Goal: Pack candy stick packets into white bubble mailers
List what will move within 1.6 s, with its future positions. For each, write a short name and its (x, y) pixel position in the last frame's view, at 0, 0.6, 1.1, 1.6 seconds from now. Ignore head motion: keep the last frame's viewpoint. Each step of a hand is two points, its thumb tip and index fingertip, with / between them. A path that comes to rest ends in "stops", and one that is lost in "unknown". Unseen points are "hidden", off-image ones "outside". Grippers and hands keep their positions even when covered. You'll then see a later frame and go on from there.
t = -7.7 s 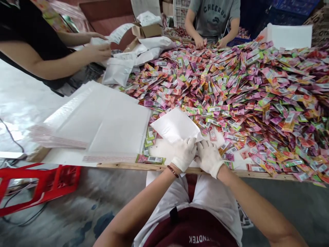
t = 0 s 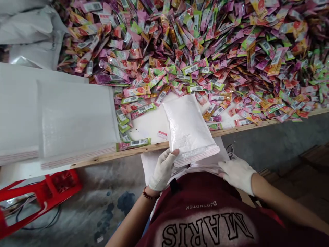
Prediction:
white bubble mailer: (188, 130) (187, 128) (187, 131) (184, 122)
left hand: (178, 152)/(181, 152) (176, 157)/(177, 161) (159, 161)/(161, 155) (170, 151)/(172, 151)
right hand: (221, 172)/(222, 170) (179, 167)/(178, 170) (252, 145)/(251, 131) (210, 142)/(205, 143)

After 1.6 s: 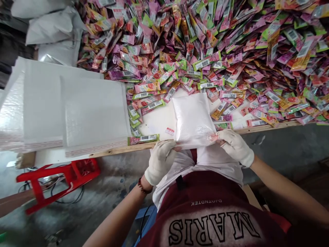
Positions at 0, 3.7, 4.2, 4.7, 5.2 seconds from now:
right hand: (219, 142)/(214, 143) (194, 121)/(190, 119) (194, 120)/(192, 116) (222, 74)/(227, 27) (188, 40)/(195, 14)

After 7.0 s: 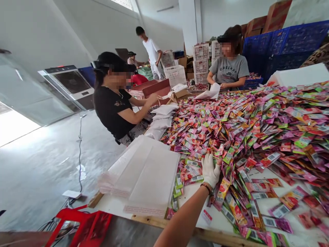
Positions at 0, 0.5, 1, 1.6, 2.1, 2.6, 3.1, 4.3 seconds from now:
bunch of candy stick packets: hidden hidden hidden hidden hidden hidden (201, 191) (235, 201)
left hand: (219, 162)/(214, 154) (224, 163)/(217, 158) (218, 174)/(205, 156) (209, 195)/(205, 180) (218, 183)/(219, 182) (216, 196)/(213, 188) (204, 197)/(204, 192) (242, 207)/(240, 209)

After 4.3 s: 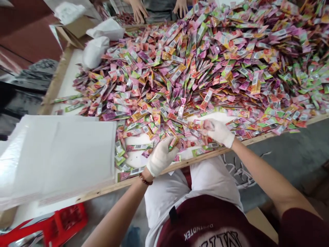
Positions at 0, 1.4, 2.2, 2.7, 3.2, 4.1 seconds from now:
bunch of candy stick packets: (174, 143) (194, 116) (214, 129) (215, 128) (219, 138) (209, 144)
left hand: (180, 145)/(179, 146) (199, 121)/(198, 115) (213, 135)/(211, 129) (209, 131)/(210, 125) (214, 142)/(214, 138) (208, 148)/(205, 144)
right hand: (204, 131)/(205, 126) (232, 105)/(234, 104) (234, 134)/(228, 126) (245, 121)/(243, 113) (231, 121)/(230, 118) unknown

